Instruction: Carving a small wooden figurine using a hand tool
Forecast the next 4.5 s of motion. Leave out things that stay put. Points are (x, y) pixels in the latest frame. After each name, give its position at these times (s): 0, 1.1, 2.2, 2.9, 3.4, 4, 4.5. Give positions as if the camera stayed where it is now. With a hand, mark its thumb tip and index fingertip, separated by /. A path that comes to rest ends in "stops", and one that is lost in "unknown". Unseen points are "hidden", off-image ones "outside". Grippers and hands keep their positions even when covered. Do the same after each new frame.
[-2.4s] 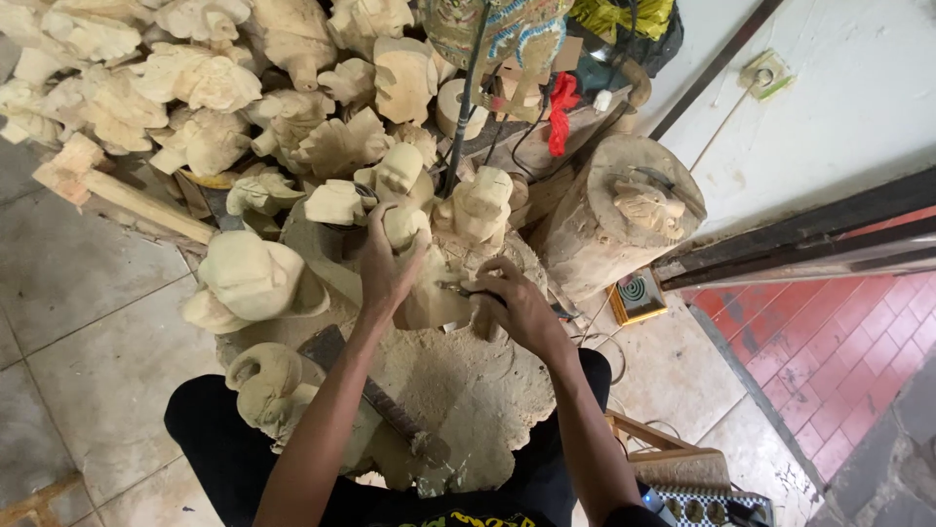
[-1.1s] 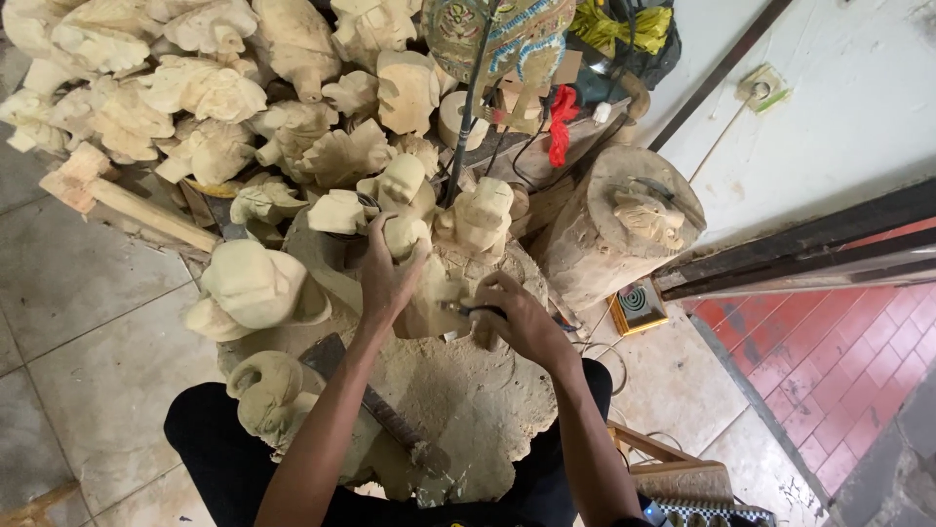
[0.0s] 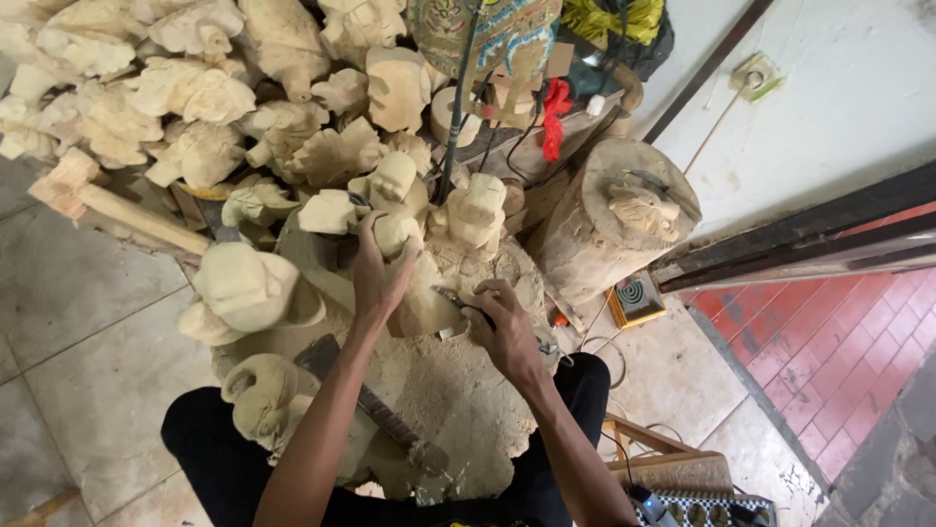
pale wooden torso figurine: (414, 277) (413, 276) (404, 281) (394, 280) (394, 276) (395, 283) (411, 277)
black rotary carving tool: (474, 310) (477, 309) (492, 302) (468, 299) (465, 297) (467, 297) (477, 290)
left hand: (415, 241)/(383, 210) (414, 238)/(382, 211) (398, 240)/(363, 215) (379, 240)/(339, 216) (382, 237)/(347, 209) (392, 245)/(358, 217) (411, 233)/(388, 210)
right hand: (462, 309)/(463, 306) (469, 306)/(468, 301) (475, 301)/(476, 284) (457, 299)/(456, 282) (454, 297)/(454, 278) (456, 303)/(452, 288) (464, 296)/(463, 276)

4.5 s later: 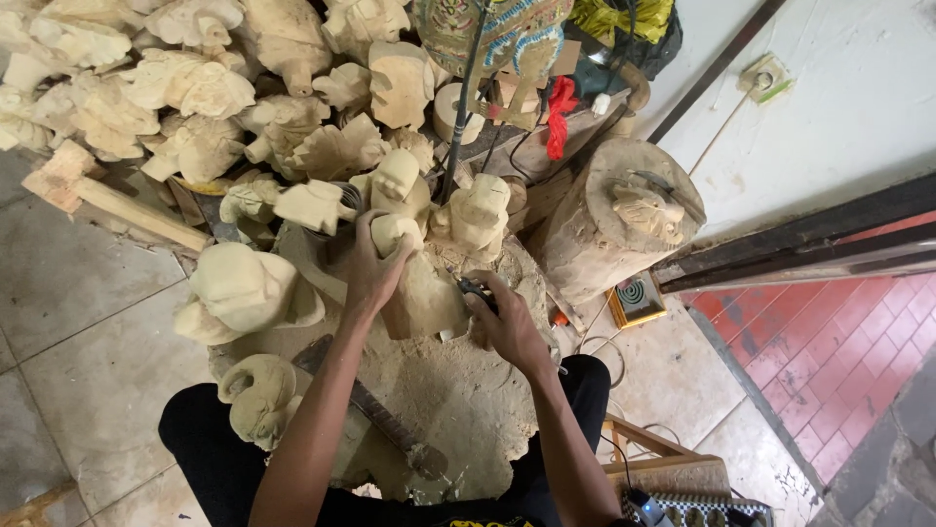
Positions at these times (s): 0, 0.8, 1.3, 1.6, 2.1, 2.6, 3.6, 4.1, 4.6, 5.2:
pale wooden torso figurine: (414, 280) (403, 311) (407, 312) (405, 313) (405, 313) (405, 313) (405, 313) (405, 313) (408, 310) (399, 295)
black rotary carving tool: (481, 294) (443, 249) (441, 276) (451, 283) (475, 299) (475, 299) (475, 299) (475, 299) (450, 276) (482, 280)
dark roll of sandpaper: (342, 209) (342, 209) (342, 209) (342, 209) (326, 247) (324, 238) (310, 216) (318, 216) (323, 206) (323, 206)
small blocky wooden head carving: (312, 205) (312, 205) (312, 205) (312, 205) (311, 209) (310, 206) (284, 198) stops
left hand: (415, 234)/(391, 210) (427, 273)/(398, 246) (412, 281)/(383, 253) (378, 274)/(345, 246) (370, 254)/(290, 214) (355, 242)/(290, 201) (332, 230)/(266, 202) (341, 236)/(275, 209) (425, 276)/(387, 238) (403, 251)/(369, 216)
right hand: (468, 299)/(466, 278) (436, 263)/(436, 239) (431, 282)/(429, 256) (425, 266)/(418, 243) (378, 252)/(363, 202) (370, 240)/(343, 196) (342, 227)/(318, 187) (366, 229)/(344, 199) (451, 287)/(450, 264) (480, 294)/(479, 264)

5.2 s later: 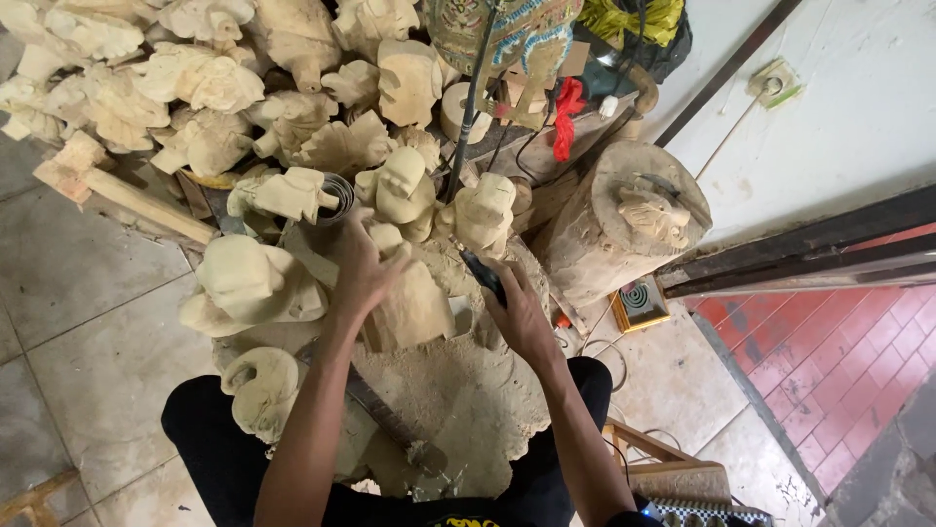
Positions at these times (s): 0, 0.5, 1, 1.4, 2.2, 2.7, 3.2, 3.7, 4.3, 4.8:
pale wooden torso figurine: (402, 291) (397, 269) (410, 260) stops
black rotary carving tool: (486, 277) (473, 292) (480, 290) (480, 280) stops
left hand: (407, 247)/(374, 212) (396, 231)/(367, 195) (406, 219)/(393, 190) (405, 209)/(391, 187) stops
right hand: (483, 292)/(483, 263) (467, 300)/(463, 278) (470, 298)/(468, 280) (470, 289)/(464, 273) (462, 289)/(456, 273) stops

